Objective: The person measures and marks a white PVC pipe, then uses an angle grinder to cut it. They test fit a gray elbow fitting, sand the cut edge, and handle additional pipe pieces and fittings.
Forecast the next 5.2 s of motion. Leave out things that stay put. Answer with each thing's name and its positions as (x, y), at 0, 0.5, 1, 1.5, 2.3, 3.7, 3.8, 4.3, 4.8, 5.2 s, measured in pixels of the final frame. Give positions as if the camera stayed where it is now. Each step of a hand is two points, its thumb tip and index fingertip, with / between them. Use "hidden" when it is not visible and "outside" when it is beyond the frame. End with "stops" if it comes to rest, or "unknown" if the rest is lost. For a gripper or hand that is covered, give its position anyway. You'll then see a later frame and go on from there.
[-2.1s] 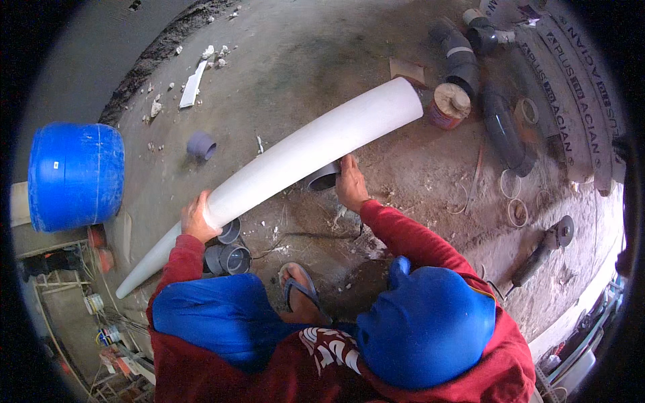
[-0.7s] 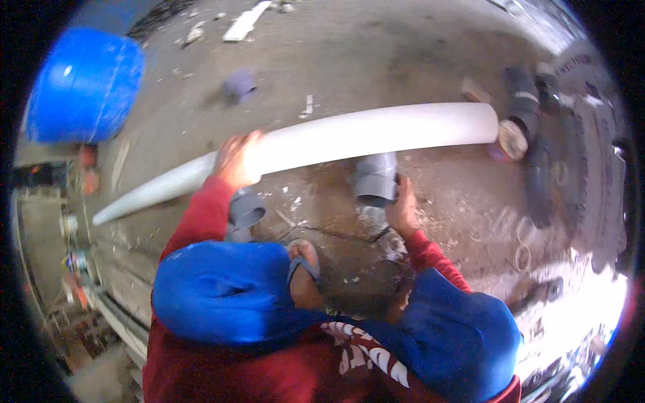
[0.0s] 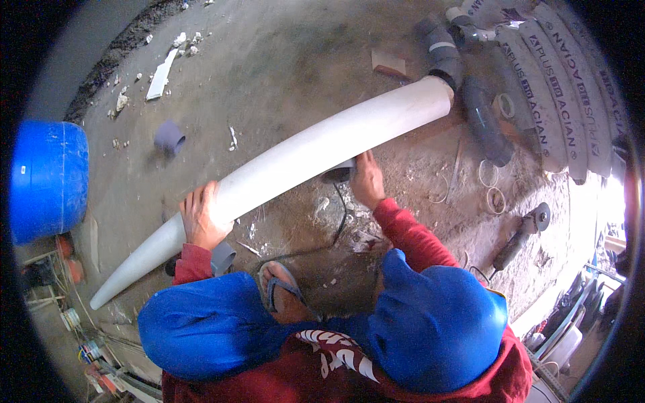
long white PVC pipe: (277, 169) (289, 160) (294, 153) (282, 167) (272, 179) (275, 178) (274, 179) (276, 169) stops
can of PVC glue: (437, 97) (437, 97) (437, 97) (425, 87) (396, 48) stops
left hand: (224, 216)/(214, 184) (231, 225)/(214, 182) (227, 224)/(215, 183) (219, 234)/(205, 195) (218, 240)/(201, 198) (219, 240)/(202, 200) (219, 240)/(201, 199) (219, 155)/(217, 128) (447, 76)/outside (209, 114)/(209, 111)
right hand: (357, 167)/(358, 142) (351, 179)/(360, 153) (426, 129)/(443, 114) (411, 99)/(439, 71) (423, 55)/(430, 44) (433, 86)/(434, 87) (437, 89)/(438, 90) (488, 108)/(493, 94) (386, 44)/(324, 43) (533, 227)/(539, 230)

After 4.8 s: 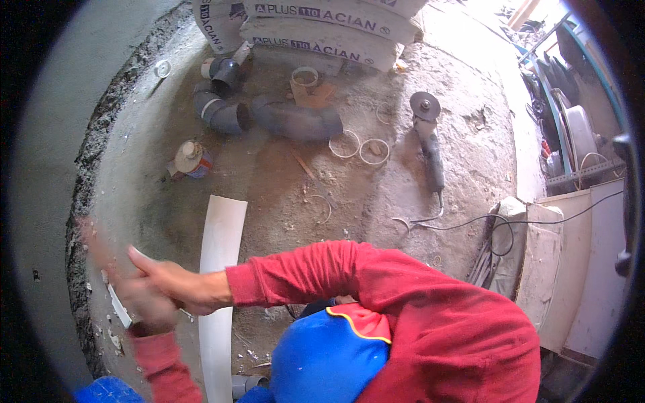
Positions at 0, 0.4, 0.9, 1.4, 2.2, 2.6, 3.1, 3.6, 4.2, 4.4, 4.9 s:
angle grinder: (428, 141) (428, 141) (430, 134) (318, 166) (344, 222) (288, 225) (321, 197) (323, 204) (332, 205) (333, 204) (321, 199)
left hand: (126, 298)/(99, 225) (150, 328)/(148, 326) (250, 278)/(245, 265) (375, 217)/(337, 188) (398, 249)/(391, 226) (356, 249)/(321, 214) (366, 233)/(337, 204) (375, 230)/(337, 205) (377, 229)/(352, 219) (373, 230)/(344, 226) (359, 223)/(334, 221)
right hand: (136, 249)/(134, 261) (419, 131)/(429, 122) (426, 150)/(430, 148) (312, 200)/(320, 173) (343, 196)/(355, 168) (287, 223)/(291, 199) (325, 216)/(330, 201) (326, 198)/(320, 198) (330, 219)/(333, 205) (330, 216)/(328, 211) (319, 209)/(320, 200)

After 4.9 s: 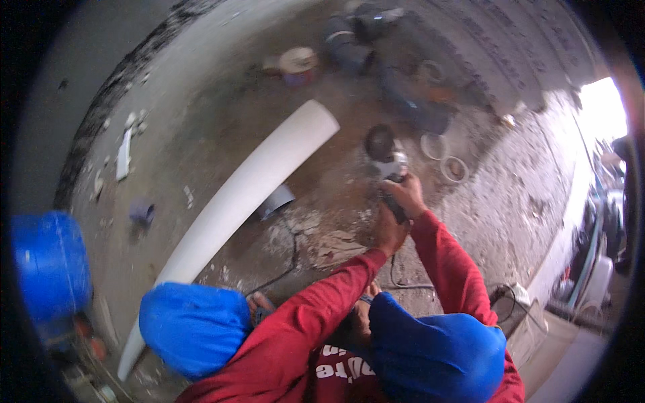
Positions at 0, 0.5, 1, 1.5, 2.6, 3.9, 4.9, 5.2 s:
angle grinder: (390, 176) (364, 174) (362, 185) (391, 180) stops
purple-gray PVC reducer fitting: (142, 213) (142, 213) (142, 213) (142, 213) (297, 107) (309, 88) (293, 84) (300, 88)
left hand: (406, 219)/(386, 202) (402, 224)/(387, 210) (357, 216)/(346, 217) (133, 217)/(124, 210) (285, 132)/(274, 118) (297, 116)/(300, 121) (292, 118)/(292, 116) (296, 119)/(294, 116)
right hand: (383, 183)/(386, 177) (385, 180)/(394, 170) (392, 176)/(405, 164) (431, 174)/(430, 174) (326, 133)/(328, 105) (329, 77)/(326, 80) (319, 77)/(315, 73) (320, 78)/(318, 80)

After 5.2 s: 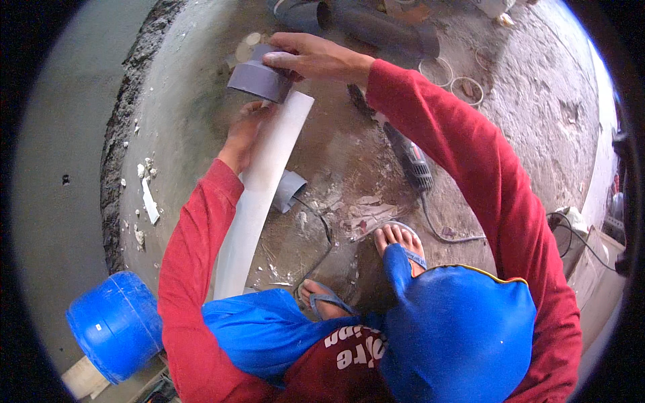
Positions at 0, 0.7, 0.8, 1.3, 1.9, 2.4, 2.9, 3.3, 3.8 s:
long white PVC pipe: (248, 217) (260, 212) (261, 213) (262, 216) (266, 214) (273, 206) (281, 221) (279, 232) (282, 238)
purple-gray PVC reducer fitting: (262, 75) (279, 69) (279, 70) (279, 73) (312, 97) (319, 118) (320, 134) (320, 149) (315, 149)
left hand: (270, 107)/(270, 103) (276, 104)/(285, 107) (277, 104)/(285, 106) (277, 102)/(284, 105) (277, 100)/(287, 106) (279, 105)/(278, 104) (279, 112)/(274, 110) (280, 117)/(272, 111) (281, 118)/(275, 111)
right hand: (262, 62)/(266, 63) (279, 53)/(283, 60) (279, 54)/(284, 60) (277, 58)/(286, 63) (316, 88)/(327, 86) (322, 109)/(330, 103) (321, 116)/(326, 109) (320, 121)/(320, 108) (310, 119)/(311, 106)

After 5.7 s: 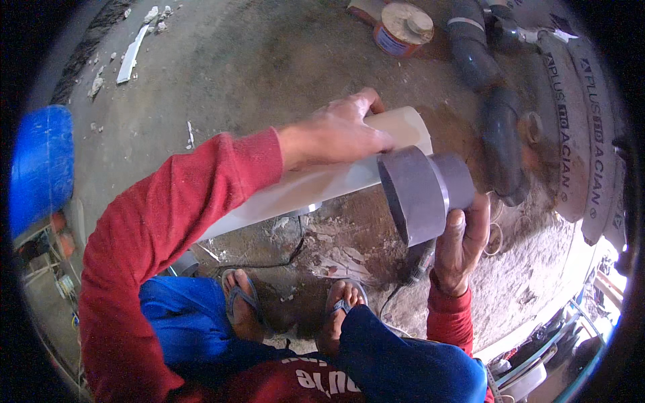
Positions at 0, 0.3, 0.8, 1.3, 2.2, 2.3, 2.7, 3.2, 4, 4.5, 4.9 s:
long white PVC pipe: (282, 196) (282, 194) (279, 195) (267, 189) (262, 188) (267, 184) (252, 195) (243, 203) (251, 201) stops
purple-gray PVC reducer fitting: (423, 192) (424, 186) (422, 185) (405, 239) (348, 236) stops
orange hacksaw blade: (466, 163) (466, 163) (466, 163) (466, 163) (466, 163) (461, 159) (460, 166) (458, 185) (387, 168) stops
left hand: (391, 146)/(377, 119) (360, 151)/(364, 117) (359, 148)/(348, 119) (359, 135)/(344, 111) (352, 126)/(345, 110) (353, 127)/(343, 108) (354, 132)/(343, 111) (361, 134)/(349, 114) (361, 134)/(346, 107) stops
right hand: (456, 211)/(450, 192) (456, 203)/(450, 190) (450, 198)/(446, 189) (418, 246)/(419, 244) (465, 187)/(469, 185) (457, 170)/(463, 171) (467, 178)/(475, 177) (441, 242)/(448, 223) (391, 209)/(385, 199) (389, 204)/(376, 202) (390, 204)/(377, 205)

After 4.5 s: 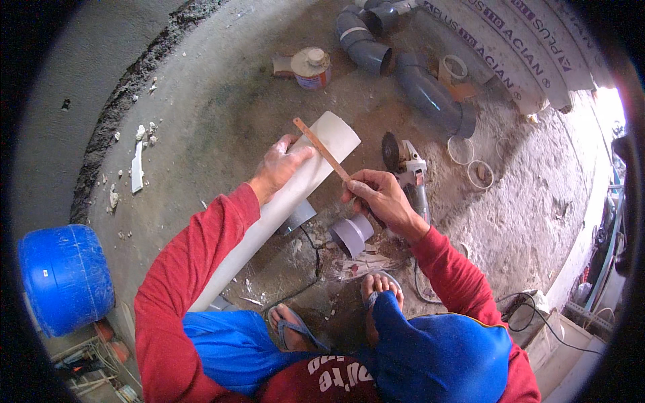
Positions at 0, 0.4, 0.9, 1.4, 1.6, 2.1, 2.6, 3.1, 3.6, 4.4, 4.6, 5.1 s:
long white PVC pipe: (258, 230) (259, 230) (262, 225) (263, 225) (262, 224) (262, 224) (262, 232) (268, 231) stops
orange hacksaw blade: (329, 157) (329, 156) (333, 162) (336, 170) (337, 170) (318, 154) (323, 158) (316, 150) (319, 150) (315, 147) (336, 167) (327, 157)
left hand: (309, 150)/(302, 142) (309, 150)/(300, 142) (308, 149)/(305, 143) (307, 149)/(302, 144) (306, 149)/(301, 144) (304, 150)/(300, 144) (310, 155)/(296, 145) (316, 179)/(291, 149) (309, 197)/(287, 164) stops
right hand: (350, 183)/(344, 189) (351, 182)/(345, 189) (360, 195)/(361, 188) (361, 198)/(362, 194) (362, 200)/(363, 194) (345, 186)/(350, 181) (352, 190)/(357, 186) (337, 176)/(342, 172) (343, 180)/(349, 176) (339, 175)/(343, 170) (355, 191)/(360, 186) (348, 184)/(351, 179)

